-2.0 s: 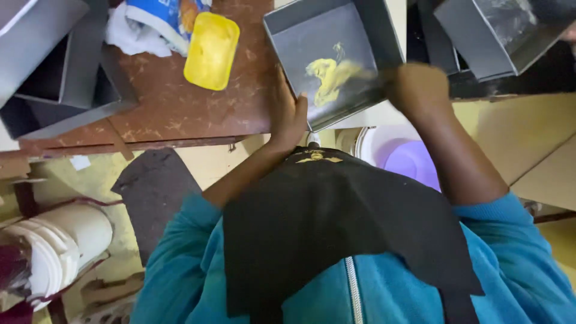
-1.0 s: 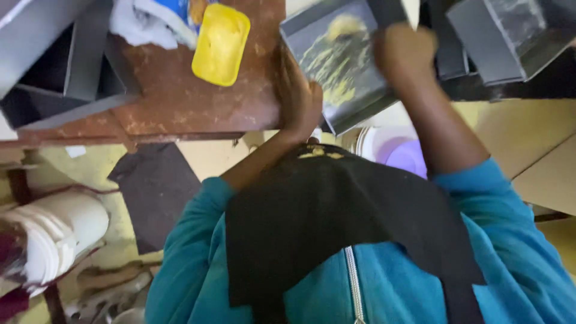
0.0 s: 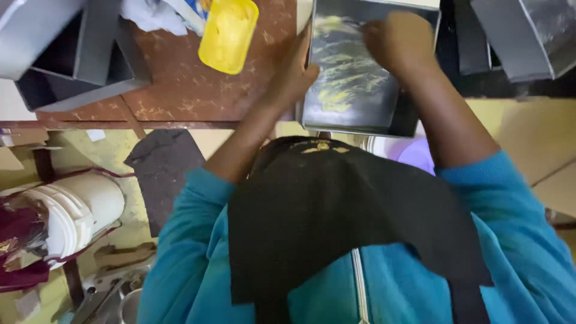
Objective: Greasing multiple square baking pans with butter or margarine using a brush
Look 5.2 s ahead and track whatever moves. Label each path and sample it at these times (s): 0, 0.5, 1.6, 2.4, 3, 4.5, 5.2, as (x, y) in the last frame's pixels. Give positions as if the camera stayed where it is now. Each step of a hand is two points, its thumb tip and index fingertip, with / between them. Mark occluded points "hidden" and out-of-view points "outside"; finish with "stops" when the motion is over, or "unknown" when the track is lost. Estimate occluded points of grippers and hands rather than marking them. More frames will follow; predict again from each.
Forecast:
square dark metal baking pan: (367, 65) hidden (370, 71) (361, 57) (363, 66) (368, 54) (370, 44)
pastry brush with pale purple handle: (351, 27) (374, 22) (347, 24) (331, 31) (319, 100) (397, 16) (318, 63)
right hand: (373, 28)/(379, 36) (390, 40)/(395, 48) (365, 48)/(372, 57) (364, 53)/(360, 58) (339, 94)/(340, 100) (394, 41)/(394, 40) (349, 79)/(340, 70)

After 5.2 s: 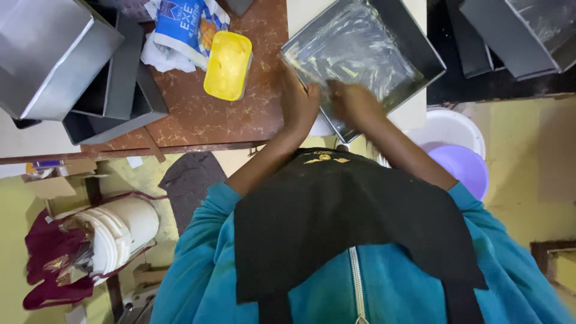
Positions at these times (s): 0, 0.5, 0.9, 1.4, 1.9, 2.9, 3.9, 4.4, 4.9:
square dark metal baking pan: (362, 59) (366, 59) (368, 60) (357, 78) (358, 62) (360, 59) (363, 59) (355, 68) (356, 66)
pastry brush with pale purple handle: (317, 81) (336, 69) (328, 65) (355, 39) (334, 48) (311, 70) (336, 49) (357, 23) (362, 39)
left hand: (310, 85)/(281, 56) (310, 82)/(284, 52) (311, 80)/(286, 49) (315, 40)/(316, 31) (320, 106)/(289, 81) (314, 92)/(281, 65) (314, 82)/(292, 46) (316, 35)/(298, 7) (311, 107)/(274, 76)
right hand: (347, 93)/(339, 85) (359, 77)/(351, 68) (351, 83)/(343, 69) (369, 55)/(370, 64) (344, 77)/(343, 73) (337, 80)/(335, 77) (352, 73)/(349, 64) (371, 45)/(367, 49) (373, 61)/(376, 53)

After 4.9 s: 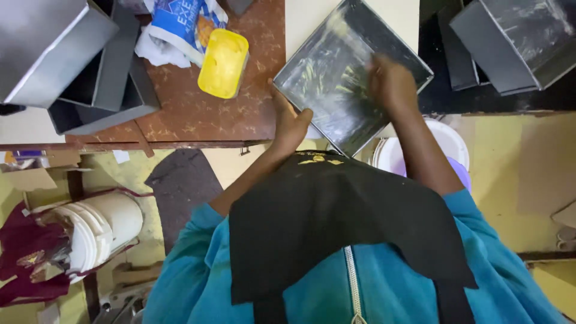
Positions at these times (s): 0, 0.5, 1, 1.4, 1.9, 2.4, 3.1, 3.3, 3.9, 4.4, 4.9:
pastry brush with pale purple handle: (360, 50) (369, 42) (364, 35) (370, 43) (351, 55) (315, 74) (368, 45) (349, 51) (306, 85) (317, 66) (330, 54)
left hand: (308, 113)/(272, 80) (308, 99)/(273, 68) (307, 101)/(276, 68) (309, 101)/(282, 66) (309, 95)/(280, 61) (311, 92)/(293, 59) (309, 92)/(266, 68) (317, 115)/(282, 88) (303, 94)/(278, 68) (307, 89)/(276, 59) (307, 86)/(278, 55)
right hand: (369, 71)/(372, 64) (375, 65)/(372, 57) (377, 57)/(380, 50) (373, 69)/(371, 60) (360, 87)/(360, 70) (339, 93)/(334, 78) (379, 63)/(373, 69) (354, 64)/(348, 76) (331, 99)/(326, 91) (347, 85)/(343, 78) (347, 80)/(346, 66)

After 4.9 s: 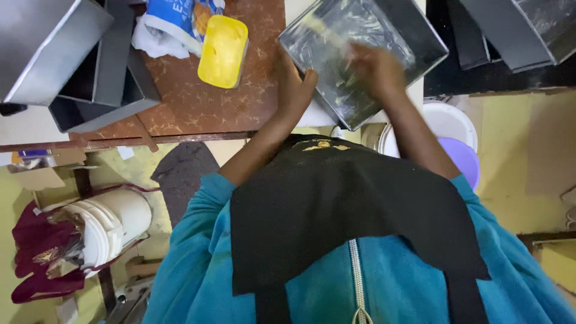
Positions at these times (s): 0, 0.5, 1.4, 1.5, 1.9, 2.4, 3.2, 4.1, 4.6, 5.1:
square dark metal baking pan: (362, 50) (358, 73) (357, 74) (365, 65) outside outside hidden hidden hidden hidden
square dark metal baking pan: hidden hidden hidden hidden outside outside outside (352, 50) (344, 64) (344, 64)
pastry brush with pale purple handle: (333, 38) (344, 42) (414, 37) (415, 60) (398, 23) outside outside (468, 9) (264, 75) (245, 90)
left hand: (310, 73)/(279, 42) (305, 59)/(302, 16) (307, 39)/(302, 10) (311, 37)/(306, 5) outside outside outside (298, 90)/(286, 65) (248, 88)/(205, 75) (251, 91)/(212, 66)
right hand: (351, 65)/(350, 50) (361, 59)/(356, 48) (425, 70)/(441, 93) (422, 93)/(434, 118) (397, 64)/(396, 50) outside (484, 20)/(487, 8) (434, 59)/(433, 49) (300, 94)/(290, 83) (265, 95)/(268, 106)

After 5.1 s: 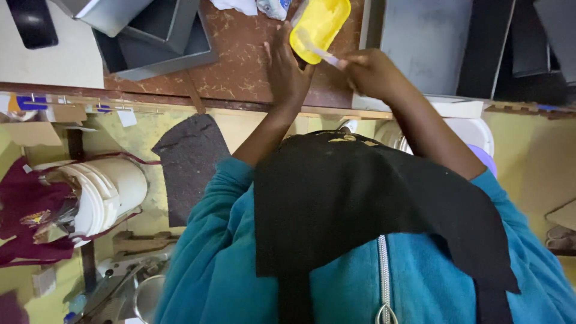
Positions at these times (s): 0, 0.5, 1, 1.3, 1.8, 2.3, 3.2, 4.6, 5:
square dark metal baking pan: (436, 47) (436, 47) (433, 38) (435, 51) (450, 47) (440, 45) (452, 53) (433, 54) (423, 47)
pastry brush with pale purple handle: (322, 54) (437, 21) (429, 60) (465, 49) (421, 65) (470, 14) (405, 52) (369, 56) (414, 83)
left hand: (312, 60)/(285, 24) (311, 56)/(271, 31) (378, 50)/(361, 5) (385, 55)/(381, 17) (397, 70)/(382, 29) (398, 83)/(381, 35) outside (393, 8)/outside (378, 82)/(346, 36)
right hand: (344, 62)/(344, 75) (448, 58)/(445, 43) (449, 84)/(440, 82) (466, 76)/(473, 87) (447, 69)/(446, 74) (476, 39)/(474, 46) (434, 65)/(429, 66) (399, 63)/(387, 58) (448, 89)/(433, 92)

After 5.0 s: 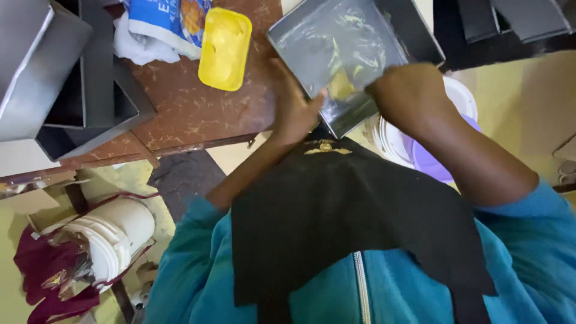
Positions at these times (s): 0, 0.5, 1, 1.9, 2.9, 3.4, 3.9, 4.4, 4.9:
square dark metal baking pan: (355, 52) (364, 53) (373, 62) (374, 53) (380, 42) (380, 40) (384, 42) (376, 63) (372, 56)
pastry brush with pale purple handle: (355, 90) (323, 82) (339, 38) (323, 52) (332, 46) (332, 40) (348, 27) (377, 11) (347, 43)
left hand: (321, 94)/(275, 59) (311, 75)/(306, 42) (319, 26)/(315, 26) (321, 81)/(294, 44) (324, 74)/(298, 33) (322, 69)/(299, 28) (326, 67)/(306, 24) (337, 14)/(334, 8) (319, 93)/(301, 69)
right hand: (388, 90)/(376, 95) (360, 85)/(338, 83) (367, 52)/(371, 52) (353, 77)/(346, 61) (359, 57)/(353, 49) (354, 56)/(348, 45) (367, 58)/(362, 46) (387, 43)/(387, 54) (369, 70)/(365, 55)

